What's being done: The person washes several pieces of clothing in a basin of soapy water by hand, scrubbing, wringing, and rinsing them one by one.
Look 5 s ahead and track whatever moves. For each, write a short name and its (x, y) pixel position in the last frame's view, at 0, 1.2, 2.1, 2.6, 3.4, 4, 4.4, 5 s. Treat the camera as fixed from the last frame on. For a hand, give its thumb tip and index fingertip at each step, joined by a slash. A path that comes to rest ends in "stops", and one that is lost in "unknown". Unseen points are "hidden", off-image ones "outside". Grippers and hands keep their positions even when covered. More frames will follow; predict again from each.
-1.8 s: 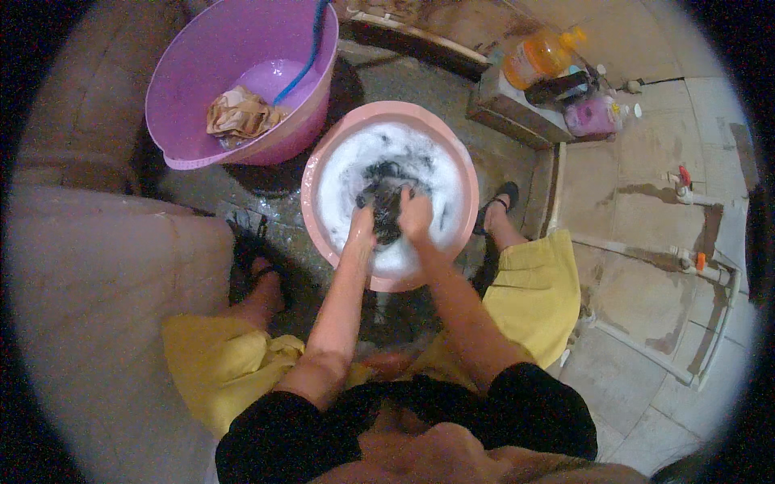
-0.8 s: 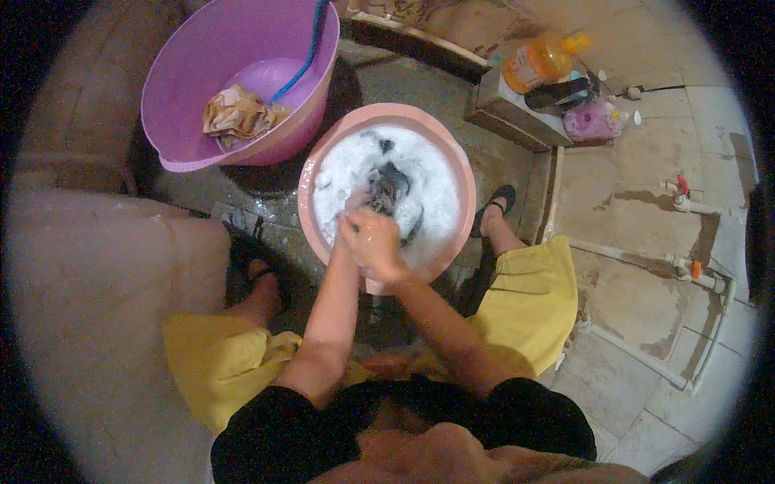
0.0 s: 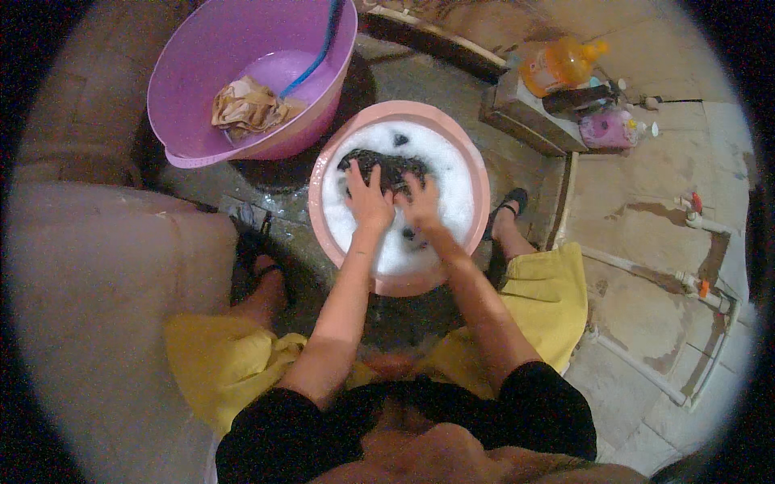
dark gray-green garment: (385, 173) (399, 169) (396, 185) (404, 200) (409, 179) (368, 220) (379, 203) (404, 207)
left hand: (379, 192)/(371, 165) (426, 199)/(426, 197) (402, 173)/(400, 170) (369, 184)/(396, 191) (446, 175)/(443, 180) (379, 178)/(385, 181) (386, 192)/(402, 193) (392, 175)/(397, 176)
right hand: (405, 191)/(416, 172) (432, 164)/(424, 167) (421, 191)/(417, 191) (385, 226)/(389, 221) (446, 172)/(432, 172) (389, 197)/(398, 179) (401, 193)/(403, 201) (406, 184)/(409, 185)

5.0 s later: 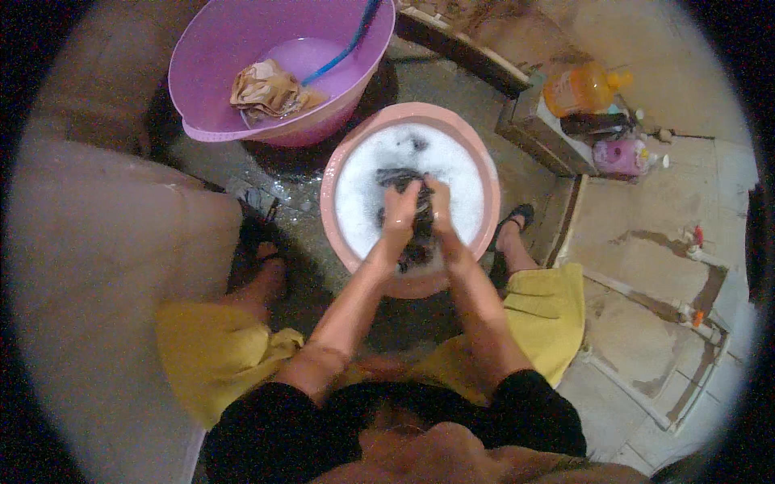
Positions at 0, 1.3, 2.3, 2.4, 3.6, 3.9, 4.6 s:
dark gray-green garment: (414, 212) (418, 227) (402, 235) (391, 215) (416, 218) (395, 201) (402, 188)
left hand: (408, 180)/(411, 181) (395, 189)/(409, 192) (396, 180)/(401, 187) (383, 183)/(393, 188) (413, 192)/(408, 203) (381, 185)/(394, 186) (450, 199)/(441, 190)
right hand: (418, 190)/(421, 191) (411, 181)/(414, 190) (398, 208)/(405, 205) (379, 219)/(389, 215) (422, 193)/(421, 183) (374, 214)/(378, 210) (445, 169)/(431, 179)

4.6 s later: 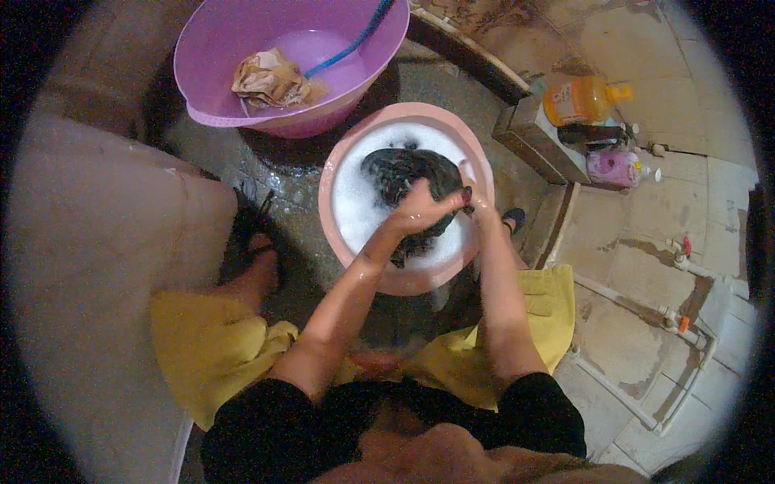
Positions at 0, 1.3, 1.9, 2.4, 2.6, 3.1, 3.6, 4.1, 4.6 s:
dark gray-green garment: (412, 181) (416, 194) (408, 230) (486, 215) (484, 215) (469, 215) (423, 115) (336, 59) (336, 59)
left hand: (461, 197)/(452, 187) (411, 194)/(401, 184) (407, 186)/(430, 194) (474, 198)/(491, 198) (450, 194)/(469, 197) (463, 204)/(460, 184) (379, 124)/(383, 104) (389, 167)/(386, 169) (385, 193)/(402, 196)
right hand: (457, 166)/(440, 175) (430, 201)/(437, 196) (419, 260)/(421, 232) (509, 188)/(494, 176) (521, 192)/(505, 180) (477, 182)/(462, 180) (452, 69)/(443, 68) (427, 177)/(442, 158) (382, 222)/(387, 231)

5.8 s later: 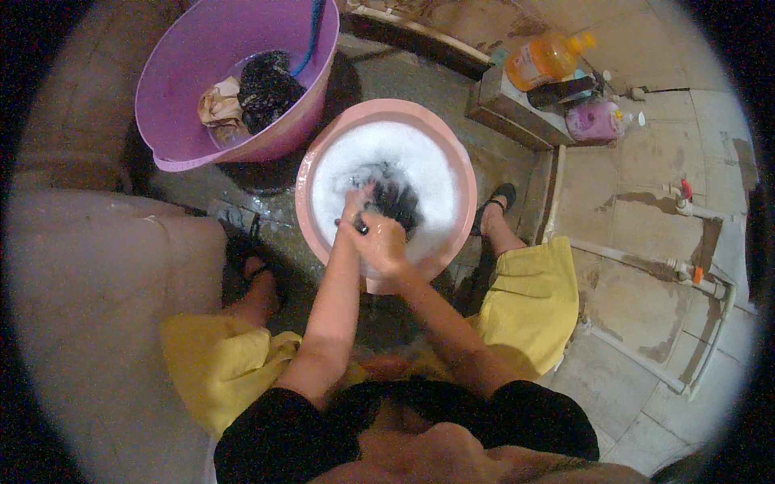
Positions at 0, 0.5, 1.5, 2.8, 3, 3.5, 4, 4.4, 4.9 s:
black lace underwear: (390, 203) (401, 197) (392, 203) (403, 188) (380, 195) (387, 169) (412, 193) (398, 189) (414, 159)
left hand: (374, 182)/(385, 186) (393, 182)/(401, 185) (387, 199)/(394, 195) (394, 180)/(409, 183) (365, 191)/(385, 188) (351, 164)/(340, 154) (392, 177)/(402, 183) (382, 191)/(400, 193) (402, 180)/(396, 172)
right hand: (362, 221)/(377, 220) (410, 187)/(410, 194) (403, 173)/(402, 186) (417, 171)/(417, 179) (374, 200)/(375, 204) (429, 187)/(438, 171) (373, 211)/(383, 212) (395, 192)/(395, 197) (433, 185)/(444, 173)

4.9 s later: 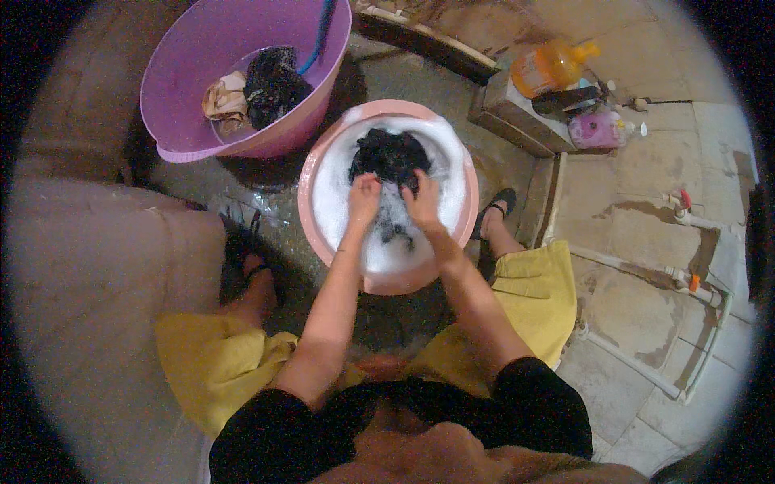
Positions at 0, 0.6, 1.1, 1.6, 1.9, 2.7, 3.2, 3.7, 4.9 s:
black lace underwear: (390, 159) (372, 178) (392, 183) (375, 201) (399, 207) (386, 189) (370, 189) (419, 180) (482, 212)
left hand: (379, 181)/(372, 172) (374, 179)/(386, 181) (353, 175)/(335, 165) (364, 211)/(357, 193) (403, 196)/(405, 186) (400, 162)/(400, 161) (383, 156)/(383, 152) (376, 154)/(374, 152) (402, 209)/(395, 195)
right hand: (411, 184)/(421, 171) (386, 180)/(389, 186) (461, 174)/(461, 171) (399, 205)/(404, 194) (425, 194)/(423, 178) (402, 187)/(403, 177) (376, 171)/(377, 154) (476, 153)/(465, 154) (571, 172)/(559, 175)

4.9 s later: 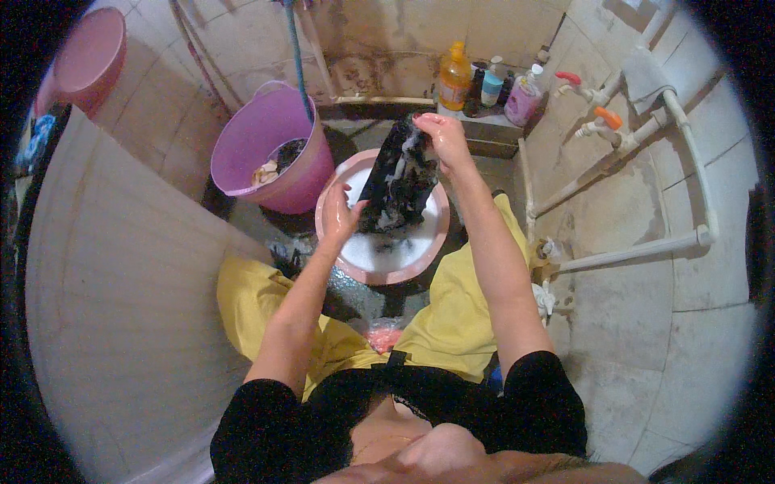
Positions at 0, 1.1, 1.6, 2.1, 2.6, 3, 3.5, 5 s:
black lace underwear: (398, 178) (349, 169) (365, 174) (363, 178) (359, 182) (362, 199) (377, 194) (358, 189)
left hand: (364, 201)/(354, 192) (327, 118)/(319, 113) (325, 168)/(320, 158) (305, 165)/(301, 151) (313, 180)/(316, 168) (344, 157)/(341, 148) (350, 180)/(366, 181) (321, 141)/(320, 136)
right hand: (416, 118)/(413, 125) (399, 150)/(394, 141) (409, 119)/(411, 112) (406, 125)/(407, 118) (411, 127)/(409, 114) (370, 169)/(369, 138) (381, 157)/(372, 150) (375, 145)/(366, 135)

